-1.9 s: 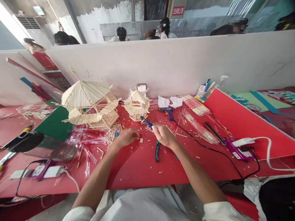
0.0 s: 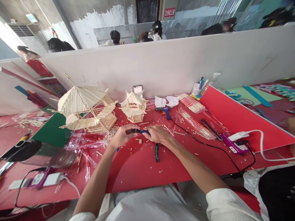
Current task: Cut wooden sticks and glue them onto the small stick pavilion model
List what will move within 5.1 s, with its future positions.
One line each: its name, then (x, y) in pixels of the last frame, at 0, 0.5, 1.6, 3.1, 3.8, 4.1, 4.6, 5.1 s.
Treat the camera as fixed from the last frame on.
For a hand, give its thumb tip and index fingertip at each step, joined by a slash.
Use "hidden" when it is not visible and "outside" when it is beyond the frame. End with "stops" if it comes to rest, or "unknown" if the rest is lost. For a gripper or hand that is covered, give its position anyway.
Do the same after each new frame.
blue-handled cutters: (139, 131) (140, 131) (159, 123) stops
short wooden stick piece: hidden hidden (138, 131) (148, 135) (150, 132) (150, 133) (150, 136) (146, 138)
left hand: (138, 134)/(140, 129) (139, 134)/(140, 129) (136, 135)/(141, 135) (140, 141)/(148, 136) (147, 140)/(152, 136) (146, 141)/(151, 139) (148, 138)/(150, 138) (141, 138)/(145, 134)
right hand: (143, 133)/(148, 133) (143, 132)/(148, 132) (157, 126)/(161, 120) (156, 131)/(157, 134) (153, 136)/(154, 138) (153, 137)/(154, 139) (152, 134)/(151, 137) (157, 134)/(155, 139)

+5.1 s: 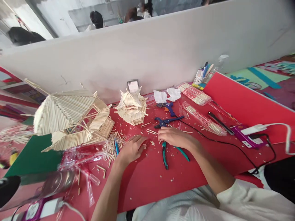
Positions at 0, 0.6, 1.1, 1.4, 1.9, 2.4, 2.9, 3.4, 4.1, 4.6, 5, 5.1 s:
blue hot glue gun: (168, 107) (168, 107) (168, 107) (168, 107) (168, 107) (168, 107) (168, 107) (165, 105) (171, 101) (171, 104) (173, 105) (174, 106)
crumpled white tissue: (160, 96) (160, 96) (160, 96) (160, 96) (160, 96) (160, 96) (160, 96) (160, 96) (160, 96) (160, 96) (160, 96) (155, 110)
short wooden stick piece: (151, 144) (146, 147) (146, 148) (145, 145) (143, 138) (140, 137) (138, 135) hidden hidden hidden hidden hidden
left hand: (145, 145)/(149, 140) (145, 148)/(149, 145) (144, 149)/(148, 147) (144, 149)/(147, 143) (143, 142)/(145, 136) (145, 139)/(147, 135) (135, 133)/(138, 133) (131, 132)/(134, 131) (135, 122)/(136, 123) (130, 129)/(131, 130) (158, 124)/(162, 125) (161, 120)/(165, 120)
right hand: (162, 138)/(161, 143) (154, 142)/(154, 144) (154, 141)/(154, 144) (154, 141)/(154, 143) (153, 141)/(148, 141) (151, 144)/(142, 139) (164, 119)/(164, 118) (165, 110)/(172, 109) (172, 105)/(173, 104) (175, 107)/(177, 109) (177, 108)/(175, 109) (179, 109)/(174, 108)

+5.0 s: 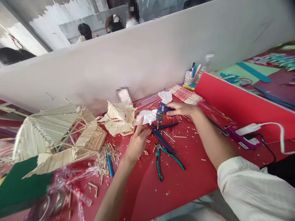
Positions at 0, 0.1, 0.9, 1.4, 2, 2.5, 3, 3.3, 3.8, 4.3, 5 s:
blue hot glue gun: (162, 112) (162, 113) (169, 110) (166, 97) (162, 95) (159, 108) (141, 133) (136, 136) stops
crumpled white tissue: (147, 116) (146, 117) (152, 114) (155, 110) stops
left hand: (147, 134)/(152, 134) (150, 129)/(155, 128) (152, 125)/(159, 123) (147, 133)/(153, 130) (127, 142)/(132, 140) (122, 140)/(122, 140) (119, 140)/(120, 140) (120, 141)/(121, 140) (119, 140)/(121, 139) (120, 139)/(121, 138) (122, 139)/(124, 138)
right hand: (166, 115)/(165, 115) (167, 116)/(163, 115) (171, 111)/(167, 114) (166, 99)/(163, 104) (165, 95)/(167, 102) (159, 115)/(164, 115) (144, 138)/(147, 136) (136, 140)/(140, 136) (136, 139)/(137, 135) (137, 138)/(139, 133) (137, 137)/(139, 133)

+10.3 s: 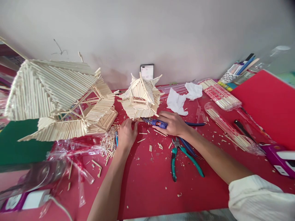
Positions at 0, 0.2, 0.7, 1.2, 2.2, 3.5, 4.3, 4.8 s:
blue hot glue gun: (159, 123) (159, 122) (175, 119) (185, 106) (178, 108) stops
long translucent glue stick: hidden hidden hidden hidden (166, 91) (181, 89) (234, 97) (231, 99)
right hand: (154, 126)/(155, 122) (155, 125)/(158, 123) (172, 129)/(170, 126) (184, 114)/(185, 110) (167, 95)/(164, 95) (184, 94)/(180, 97) (184, 102)/(178, 102) (181, 105)/(182, 104)

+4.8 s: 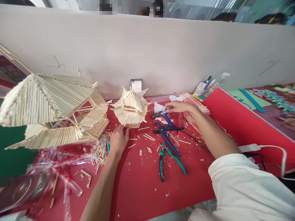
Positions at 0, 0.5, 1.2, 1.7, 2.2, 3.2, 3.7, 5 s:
blue hot glue gun: (163, 116) (163, 116) (163, 116) (165, 112) (168, 111) (168, 108) (169, 108) (160, 129)
long translucent glue stick: (201, 108) (201, 109) hidden hidden hidden hidden hidden (212, 120)
right hand: (166, 113)/(167, 112) (164, 114)/(164, 115) (168, 111)/(169, 112) (166, 118)/(167, 117) (169, 118)/(169, 113) (166, 113)/(163, 109) (169, 113)/(171, 111) (159, 133)/(159, 131)

